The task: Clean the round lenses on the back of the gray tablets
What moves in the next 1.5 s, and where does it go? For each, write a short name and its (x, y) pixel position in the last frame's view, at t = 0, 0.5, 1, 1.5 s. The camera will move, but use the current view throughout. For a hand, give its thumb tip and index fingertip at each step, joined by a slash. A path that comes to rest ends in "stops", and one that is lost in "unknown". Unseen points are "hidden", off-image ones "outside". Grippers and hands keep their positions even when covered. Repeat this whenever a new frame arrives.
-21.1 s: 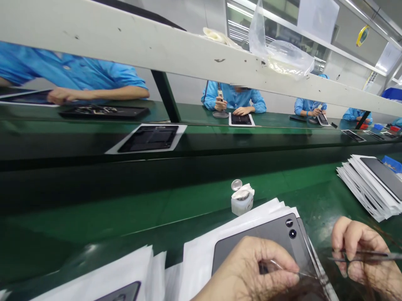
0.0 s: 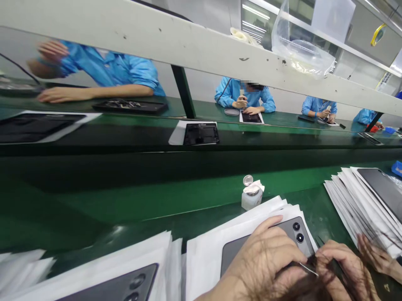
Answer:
black tweezers: hidden (334, 269) (348, 268) (356, 267)
clear plastic film strip: (308, 268) (307, 264) (305, 274) (305, 278)
left hand: (312, 275)/(312, 265) (312, 277)/(308, 268) (310, 282)/(307, 268) (310, 285)/(304, 279)

